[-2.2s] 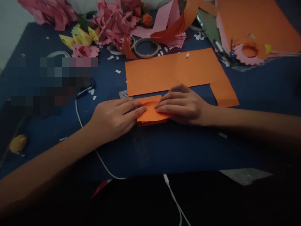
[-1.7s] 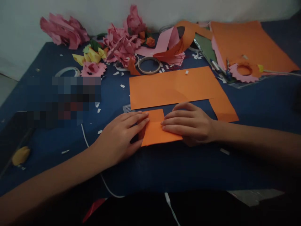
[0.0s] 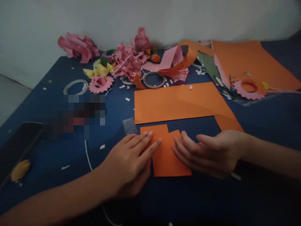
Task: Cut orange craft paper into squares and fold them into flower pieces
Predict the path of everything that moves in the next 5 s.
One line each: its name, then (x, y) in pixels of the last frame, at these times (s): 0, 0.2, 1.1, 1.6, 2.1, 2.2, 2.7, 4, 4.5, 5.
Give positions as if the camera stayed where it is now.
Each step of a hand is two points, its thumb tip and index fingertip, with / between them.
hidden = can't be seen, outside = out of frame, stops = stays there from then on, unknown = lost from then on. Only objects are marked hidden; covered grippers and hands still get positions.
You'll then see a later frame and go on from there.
stack of small orange paper squares: (167, 153) (167, 154) (170, 149) (169, 140) (172, 147) (174, 149) (118, 105) (122, 105) (118, 104) (118, 104)
left hand: (150, 160)/(162, 143) (149, 162)/(161, 143) (161, 181)/(154, 133) (156, 147)/(149, 118) (161, 139)/(164, 144) (164, 144)/(170, 139) (112, 101)/(113, 104) (119, 107)/(112, 92) (130, 118)/(125, 114) (145, 137)/(147, 128)
right hand: (187, 164)/(174, 151) (187, 166)/(176, 150) (184, 146)/(169, 138) (172, 146)/(166, 139) (169, 145)/(171, 152) (172, 142)/(178, 150) (170, 133)/(170, 126) unknown

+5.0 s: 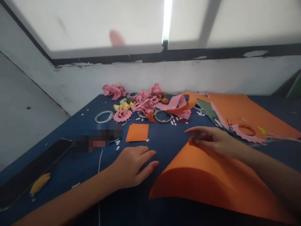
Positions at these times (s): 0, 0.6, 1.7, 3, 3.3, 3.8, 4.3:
L-shaped orange paper sheet: hidden (192, 164) (187, 152) stops
clear plastic ruler: (143, 152) (143, 152) hidden (135, 154) (133, 153) (152, 158) (173, 163)
left hand: (156, 163)/(158, 156) (151, 155)/(144, 168) (148, 153)/(138, 165) (137, 154)/(129, 159) (133, 157)/(128, 163) (136, 141)/(131, 150) (169, 169)/(162, 163)

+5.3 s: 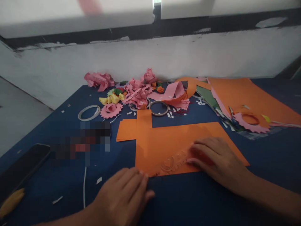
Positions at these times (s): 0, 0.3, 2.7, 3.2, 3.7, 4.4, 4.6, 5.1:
clear plastic ruler: (165, 167) (164, 174) (174, 173) (174, 173) (172, 173) (178, 173) stops
right hand: (191, 157)/(191, 149) (177, 207)/(164, 185) (195, 178)/(183, 168) (194, 176)/(183, 168) (191, 174)/(181, 166) (188, 175)/(181, 168) (188, 179)/(180, 168) (189, 179)/(182, 168)

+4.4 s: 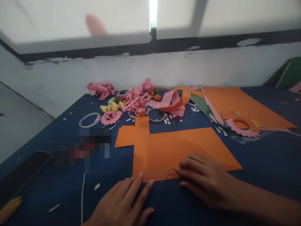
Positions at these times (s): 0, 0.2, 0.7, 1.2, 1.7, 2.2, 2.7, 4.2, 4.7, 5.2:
blue drawing compass with pencil: (221, 124) (221, 124) (221, 124) (221, 124) (221, 124) (221, 124) (225, 126) (212, 119) (188, 136) (182, 152)
left hand: (148, 205)/(151, 185) (149, 208)/(151, 186) (152, 211)/(153, 189) (151, 208)/(153, 190) (149, 202)/(153, 188) (147, 199)/(154, 187) (146, 199)/(154, 187) (149, 199)/(154, 186) (145, 201)/(153, 188) (146, 202)/(153, 191)
right hand: (184, 180)/(177, 173) (183, 184)/(177, 173) (185, 184)/(178, 173) (185, 183)/(178, 172) (184, 183)/(178, 173) (197, 147)/(187, 140) (221, 122)/(222, 120) (209, 117)/(214, 128) (175, 155)/(179, 155) (173, 156)/(174, 171)

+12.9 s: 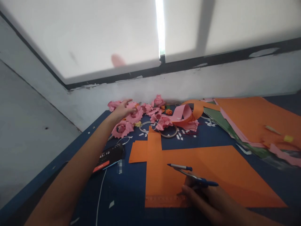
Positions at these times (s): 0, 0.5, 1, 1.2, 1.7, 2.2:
pink paper ring with jagged edge: (134, 113) (131, 100) (133, 106) (126, 100) (126, 110) (127, 120)
left hand: (135, 104)/(133, 102) (130, 98)/(129, 98) (132, 99)/(132, 98) (129, 100)/(126, 97) (139, 109)/(137, 104) (156, 116)/(154, 113)

